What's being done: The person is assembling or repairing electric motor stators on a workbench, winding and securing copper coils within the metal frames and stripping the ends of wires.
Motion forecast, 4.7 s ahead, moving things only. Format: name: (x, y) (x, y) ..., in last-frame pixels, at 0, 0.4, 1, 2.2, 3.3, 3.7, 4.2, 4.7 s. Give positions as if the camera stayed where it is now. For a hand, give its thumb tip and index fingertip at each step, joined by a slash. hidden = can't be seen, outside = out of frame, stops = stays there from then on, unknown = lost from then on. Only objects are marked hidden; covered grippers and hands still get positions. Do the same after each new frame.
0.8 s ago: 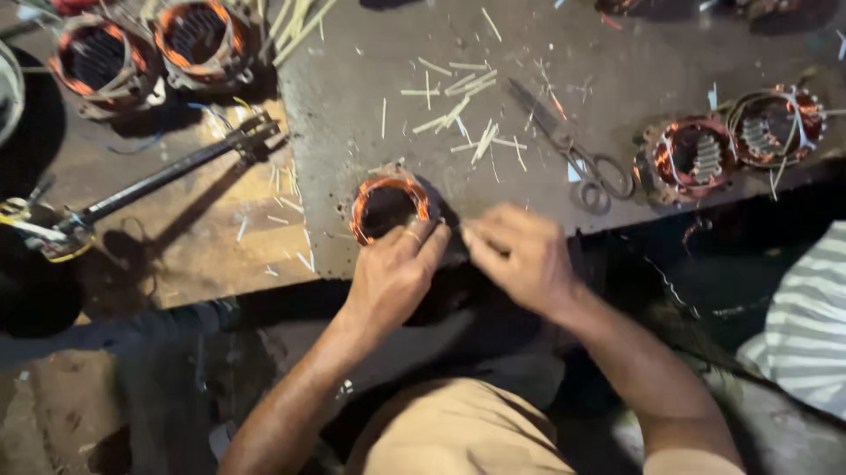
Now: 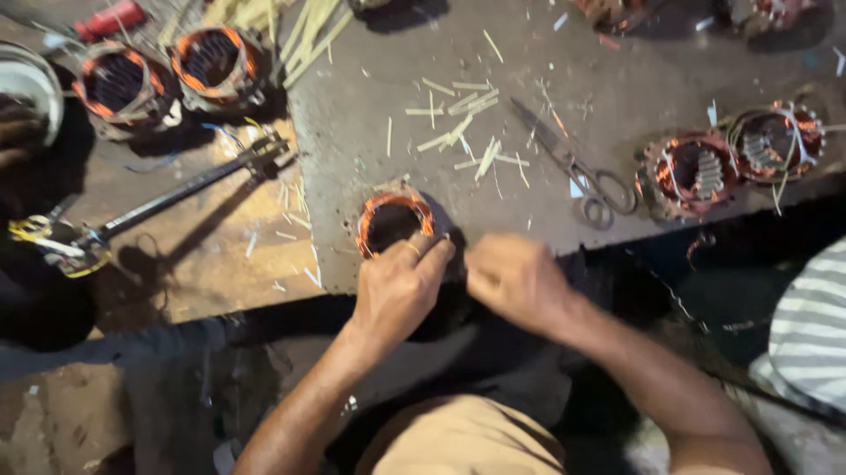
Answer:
left hand: (439, 256)/(446, 239) (439, 259)/(447, 244) (442, 256)/(450, 239) (449, 252)/(453, 234) (446, 256)/(456, 239) (445, 260)/(455, 241) (469, 284)/(478, 264) (457, 362)/(377, 305)
right hand: (465, 263)/(469, 257) (468, 271)/(474, 263) (469, 268)/(475, 259) (487, 259)/(487, 244) (472, 265)/(474, 255) (474, 269)/(475, 256) (517, 200)/(517, 190) (423, 185)/(416, 158)

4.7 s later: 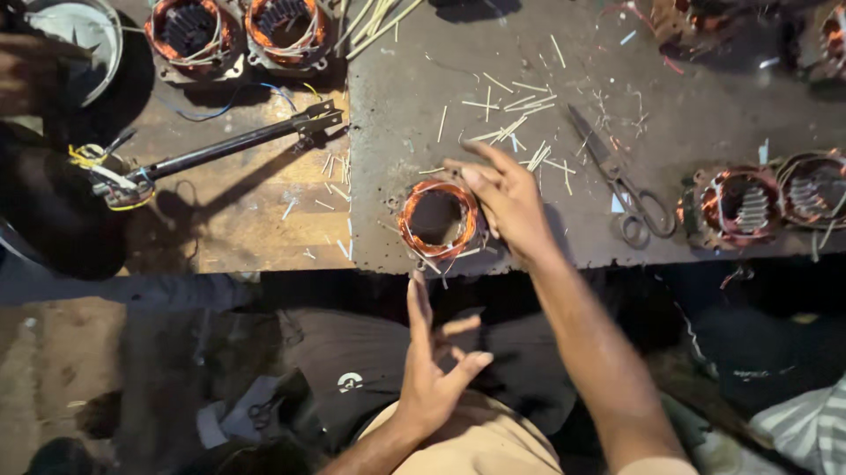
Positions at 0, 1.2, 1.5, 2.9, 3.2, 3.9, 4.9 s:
copper-wound motor stator: (439, 219) (412, 219) stops
short cream insulation sleeve: (558, 166) (558, 166) (558, 166) hidden hidden (539, 273) (531, 280)
thin dark scraping blade: hidden (538, 300) (587, 186) (631, 147) (621, 154) (600, 285) (595, 291)
left hand: (476, 353)/(404, 285) (462, 276)/(465, 261) (491, 373)/(497, 347) (488, 276)/(488, 264) (486, 275)/(487, 262) (490, 276)/(491, 263) (490, 285)/(485, 271)
right hand: (470, 175)/(465, 148) (522, 289)/(520, 285) (568, 175)/(573, 165) (591, 140)/(603, 132) (578, 154)/(591, 142) (542, 273)/(570, 264) (539, 279)/(562, 265)

